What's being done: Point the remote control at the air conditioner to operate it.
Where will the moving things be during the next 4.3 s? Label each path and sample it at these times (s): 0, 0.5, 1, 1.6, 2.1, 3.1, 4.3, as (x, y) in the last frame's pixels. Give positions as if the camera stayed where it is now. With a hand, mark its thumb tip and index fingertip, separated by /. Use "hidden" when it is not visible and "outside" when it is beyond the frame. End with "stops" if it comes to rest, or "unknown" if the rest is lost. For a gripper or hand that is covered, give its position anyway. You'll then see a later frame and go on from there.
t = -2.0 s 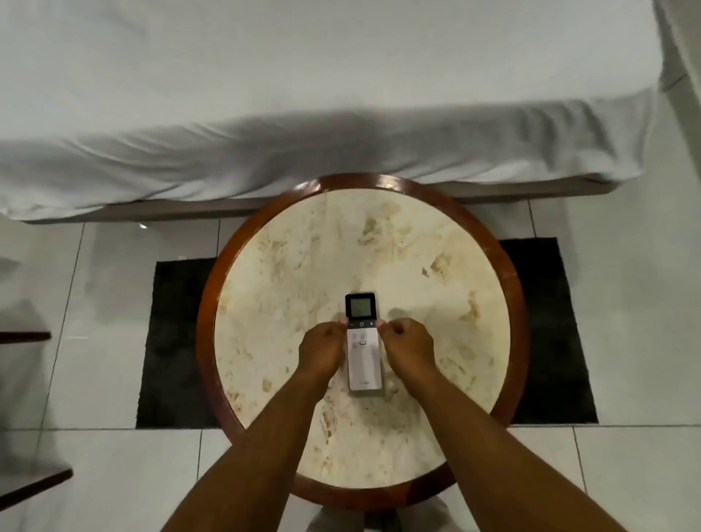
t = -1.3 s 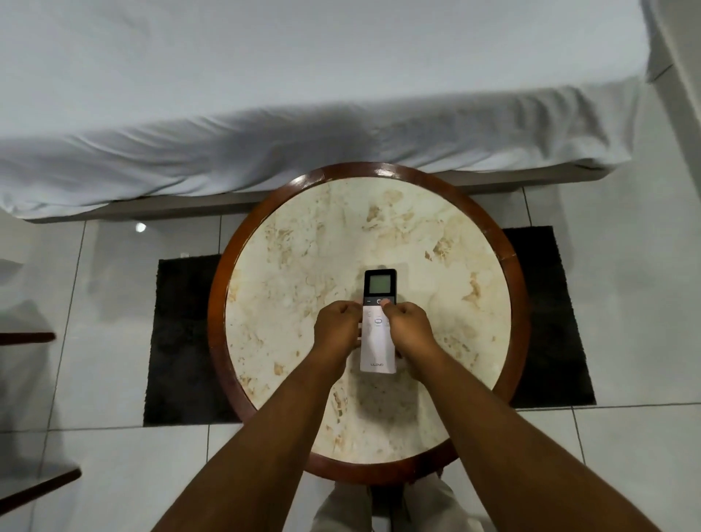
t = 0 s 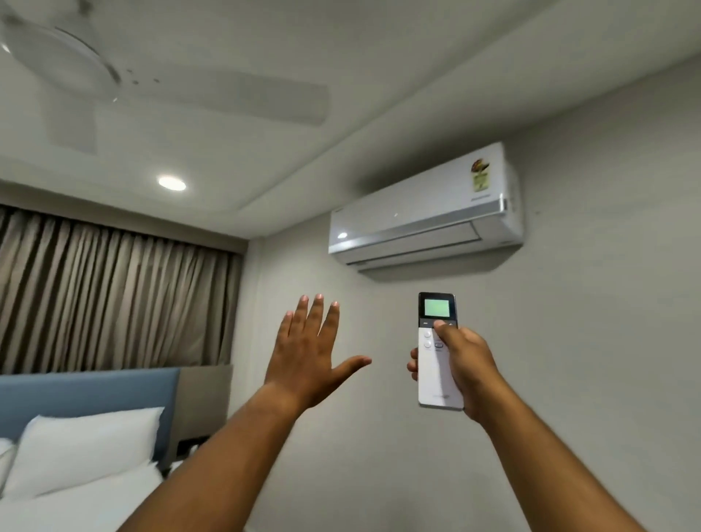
white remote control with black display: (439, 351) (445, 321) (446, 318) (461, 313) (456, 319) (445, 326) (434, 321)
left hand: (365, 356)/(331, 296) (377, 320)/(338, 267) (377, 318)/(338, 266) (388, 311)/(344, 260) (386, 312)/(340, 258) (377, 318)/(334, 266) (366, 315)/(327, 263)
right hand: (437, 327)/(427, 339) (443, 296)/(434, 310) (444, 299)/(437, 307) (460, 302)/(451, 304) (453, 298)/(446, 306) (443, 307)/(435, 312) (430, 303)/(425, 307)

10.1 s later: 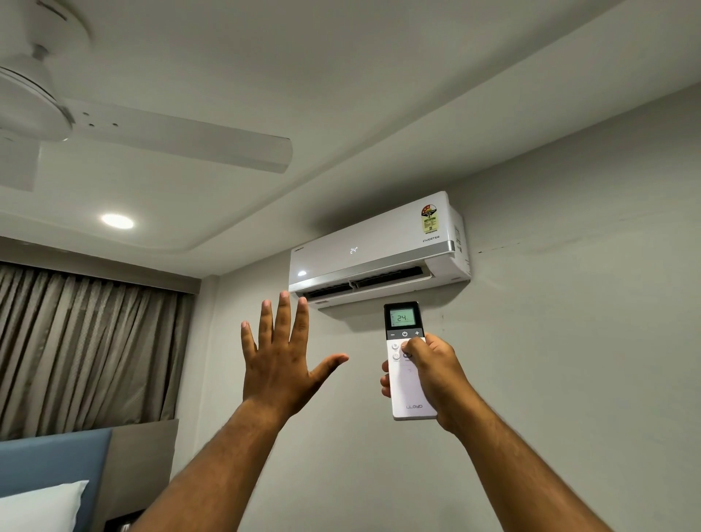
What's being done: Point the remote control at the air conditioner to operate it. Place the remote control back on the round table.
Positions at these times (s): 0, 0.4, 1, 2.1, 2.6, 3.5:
white remote control with black display: (409, 360) (405, 364) (402, 365) outside outside hidden
left hand: (342, 351)/(300, 302) (341, 351)/(298, 301) (337, 354)/(296, 306) outside unknown
right hand: (405, 346)/(399, 349) (404, 349)/(396, 352) (409, 341)/(393, 356) outside outside unknown

